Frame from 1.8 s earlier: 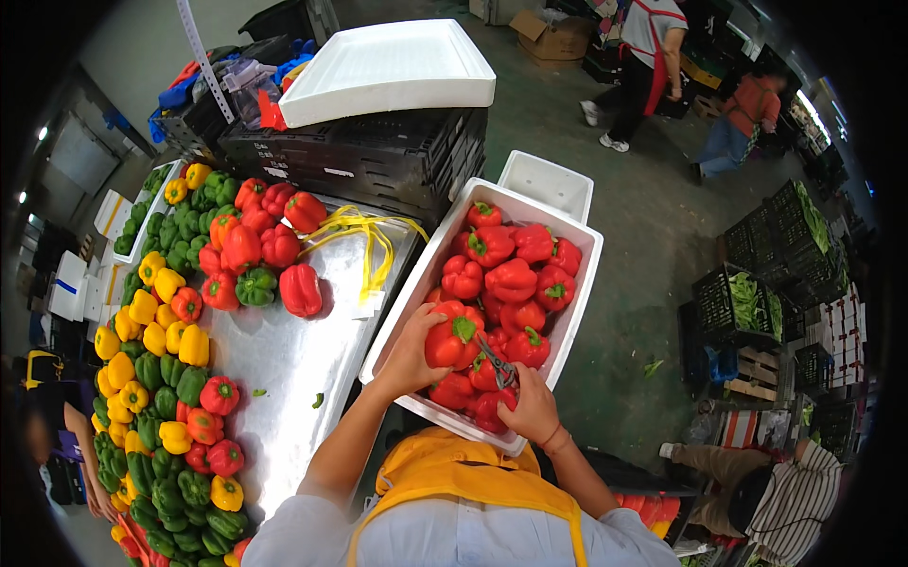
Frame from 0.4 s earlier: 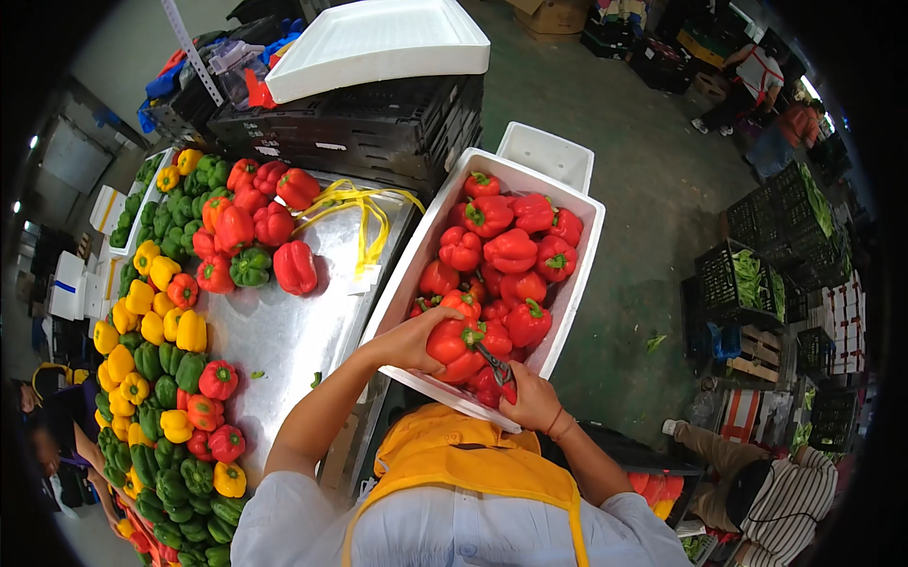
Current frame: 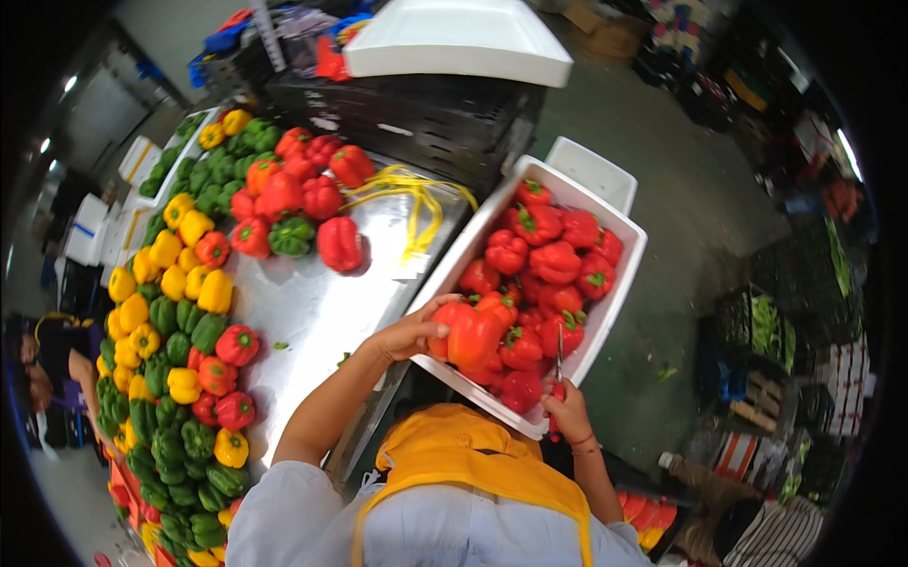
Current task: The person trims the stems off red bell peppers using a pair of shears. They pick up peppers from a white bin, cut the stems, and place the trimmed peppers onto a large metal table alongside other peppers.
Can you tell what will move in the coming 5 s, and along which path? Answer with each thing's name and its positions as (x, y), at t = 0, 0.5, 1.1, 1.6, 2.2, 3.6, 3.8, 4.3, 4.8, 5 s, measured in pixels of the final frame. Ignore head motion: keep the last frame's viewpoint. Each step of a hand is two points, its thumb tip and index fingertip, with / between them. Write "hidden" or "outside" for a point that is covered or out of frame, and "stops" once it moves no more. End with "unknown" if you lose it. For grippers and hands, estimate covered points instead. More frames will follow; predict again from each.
red-handled shears: (558, 386) (515, 365) hidden hidden (504, 382) (505, 349) (509, 353) (518, 359) (512, 364) (510, 366)
orange-red bell pepper: (470, 335) (171, 347) (124, 471) (140, 463) hidden hidden hidden hidden hidden hidden
red bell pepper: (506, 251) (506, 251) (506, 251) (506, 251) (506, 251) (458, 309) (459, 318) (473, 323) stops
left hand: (442, 330)/(458, 304) (150, 364)/(171, 342) (117, 467)/(125, 482) (134, 465)/(134, 482) (219, 316)/(221, 302) (422, 290)/(460, 298) (425, 290)/(464, 307) (456, 309)/(473, 311) (465, 324)/(477, 305) (465, 322)/(475, 308)
right hand: (542, 396)/(544, 385) (502, 386)/(506, 360) (494, 369)/(502, 341) (503, 391)/(518, 367) (484, 395)/(504, 370) (508, 375)/(519, 338) (514, 379)/(522, 342) (518, 380)/(523, 347) (512, 383)/(519, 354) (508, 386)/(515, 359)

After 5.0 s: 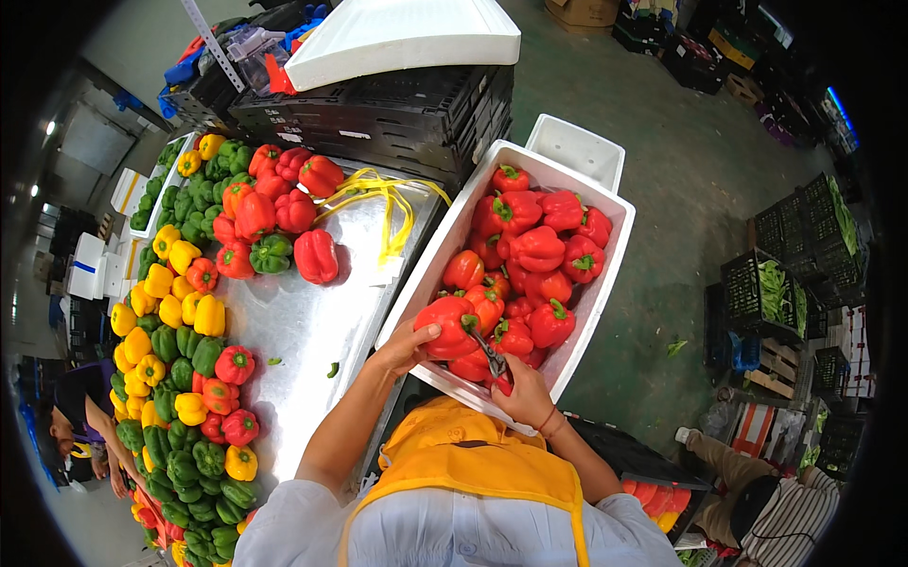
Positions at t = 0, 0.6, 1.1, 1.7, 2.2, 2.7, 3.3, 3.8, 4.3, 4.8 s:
red-handled shears: (497, 364) (503, 366) hidden hidden hidden (496, 388) (533, 407) (546, 395) (531, 329) (513, 371)
red bell pepper: (447, 327) (392, 318) (148, 442) (152, 505) hidden hidden hidden hidden hidden hidden
large red bell pepper: (516, 211) (516, 211) (516, 211) (516, 211) (516, 211) (516, 211) (520, 212) (499, 221) (458, 308) (455, 337)
left hand: (439, 327)/(455, 309) (403, 346)/(381, 293) (155, 452)/(145, 434) (147, 494)/(154, 517) (150, 483)/(152, 486) (392, 335)/(393, 319) (503, 234)/(526, 196) (489, 243)/(483, 195) (414, 303)/(442, 266) (453, 367)/(442, 293)
right hand: (496, 385)/(501, 357) (493, 385)/(500, 360) (484, 372)/(494, 342) (476, 364)/(483, 340) (491, 376)/(498, 345) (479, 401)/(498, 376) (515, 419)/(527, 395) (528, 402)/(537, 376) (512, 353)/(508, 313) (494, 395)/(498, 352)

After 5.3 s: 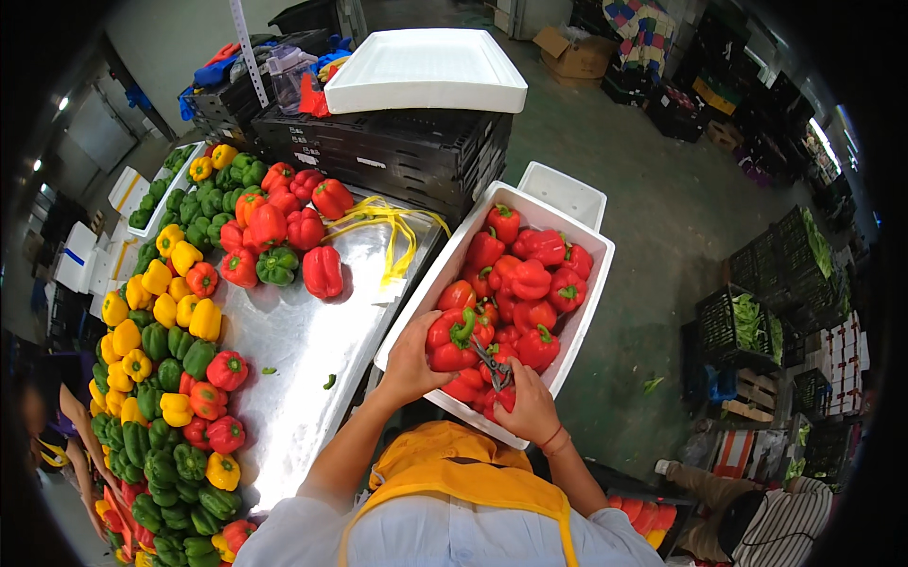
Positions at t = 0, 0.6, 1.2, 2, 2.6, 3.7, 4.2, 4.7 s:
red-handled shears: (499, 374) (494, 375) (491, 391) hidden hidden (519, 415) (536, 392) (491, 368)
large red bell pepper: (454, 342) (464, 340) (464, 351) (95, 463) (121, 507) hidden hidden hidden
long red bell pepper: (529, 279) (529, 279) (529, 279) hidden hidden (528, 278) (494, 289) (446, 319)
left hand: (456, 372)/(440, 313) (457, 369)/(451, 317) (458, 380)/(452, 324) (97, 460)/(105, 463) (134, 491)/(121, 500) (532, 302)/(509, 254) (476, 283)/(492, 279) (420, 323)/(451, 296)
right hand: (499, 402)/(515, 359) (495, 400)/(509, 358) (487, 412)/(494, 387) (495, 391)/(499, 372) (488, 394)/(494, 363) (499, 425)/(509, 400) (519, 403)/(529, 374) (482, 391)/(495, 352)

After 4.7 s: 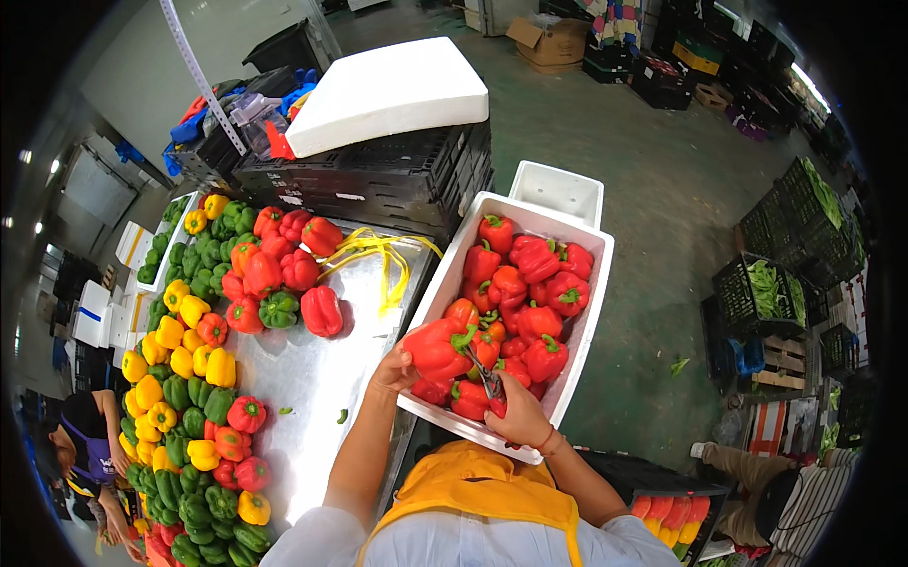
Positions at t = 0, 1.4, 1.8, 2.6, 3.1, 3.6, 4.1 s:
red-handled shears: (494, 388) hidden hidden (506, 410) (542, 437) (552, 398) (506, 371)
long red bell pepper: (438, 349) (138, 515) (175, 536) hidden hidden hidden hidden
red bell pepper: (538, 259) (538, 259) (538, 259) (538, 259) (539, 259) (521, 284) (476, 332)
left hand: (412, 356)/(445, 322) (137, 531)/(137, 511) (171, 538)/(178, 544) (305, 381)/(308, 372) (539, 292)/(541, 243) (516, 312)/(503, 258) (466, 360)/(465, 304)
right hand: (487, 413)/(497, 372) (484, 393)/(490, 377) (464, 393)/(475, 373) (491, 420)/(502, 401) (523, 447)/(533, 421) (537, 410)/(557, 381) (505, 395)/(519, 364)

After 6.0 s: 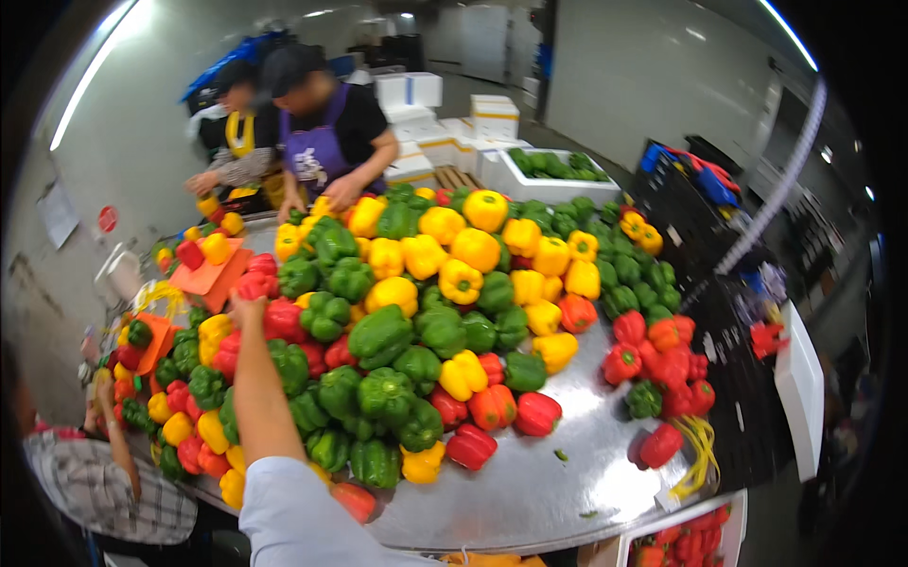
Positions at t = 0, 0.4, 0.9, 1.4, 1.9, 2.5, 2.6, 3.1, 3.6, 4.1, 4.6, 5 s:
red bell pepper with green patch: (648, 548) (648, 548) (647, 544) (648, 545) (660, 556) (649, 560) (648, 559) (641, 559) (644, 479) (470, 357) (504, 367) (602, 480)
left hand: (254, 303)/(238, 288) (354, 262)/(356, 254) (631, 554)/(655, 524) (635, 557)/(661, 529) (647, 566)/(680, 542) outside/(670, 545) outside/(669, 545) (639, 566)/(666, 542) (660, 461)/(657, 483) (458, 344)/(500, 353) (493, 351)/(527, 363) (632, 467)/(630, 490)

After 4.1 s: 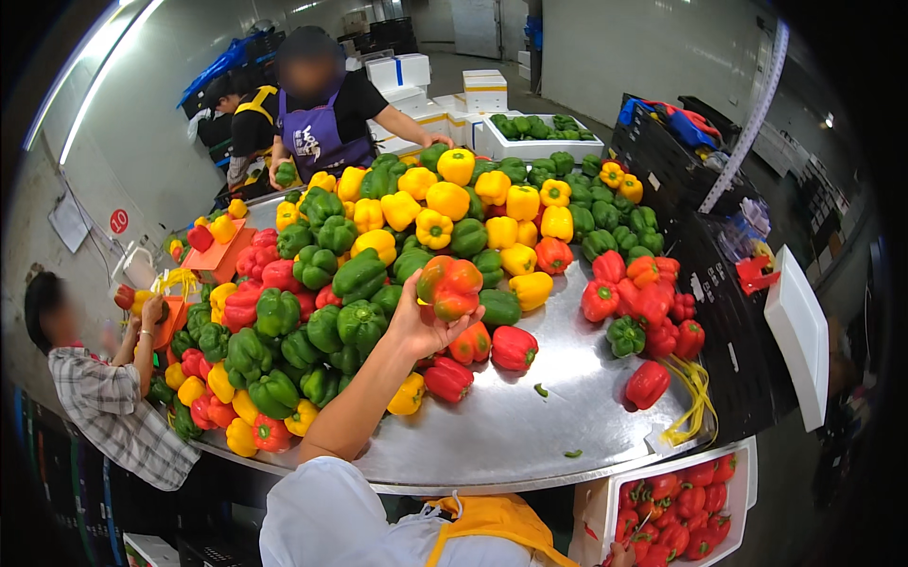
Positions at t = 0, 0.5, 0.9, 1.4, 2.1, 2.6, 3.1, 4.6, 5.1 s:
red-handled shears: (618, 555) (614, 554) (609, 549) outside outside outside outside (651, 563) (645, 563)
red bell pepper with green patch: (448, 289) (485, 302) (593, 428) (727, 503) (735, 458) stops
small orange-red bell pepper: (662, 482) (662, 482) (662, 482) (662, 482) (662, 482) (662, 482) (657, 475) (662, 530) (652, 534)
left hand: (427, 268)/(468, 279) (462, 276)/(499, 292) (614, 408)/(617, 437) (758, 499)/(745, 514) (746, 494)/(748, 488) (660, 464)/(663, 463) (643, 491)/(664, 468) (668, 507)/(659, 516) (659, 509)/(648, 521)
right hand: (612, 545)/(613, 547) (609, 548)/(623, 540) (597, 548)/(610, 543) outside outside outside outside outside/(662, 563) outside/(655, 563)

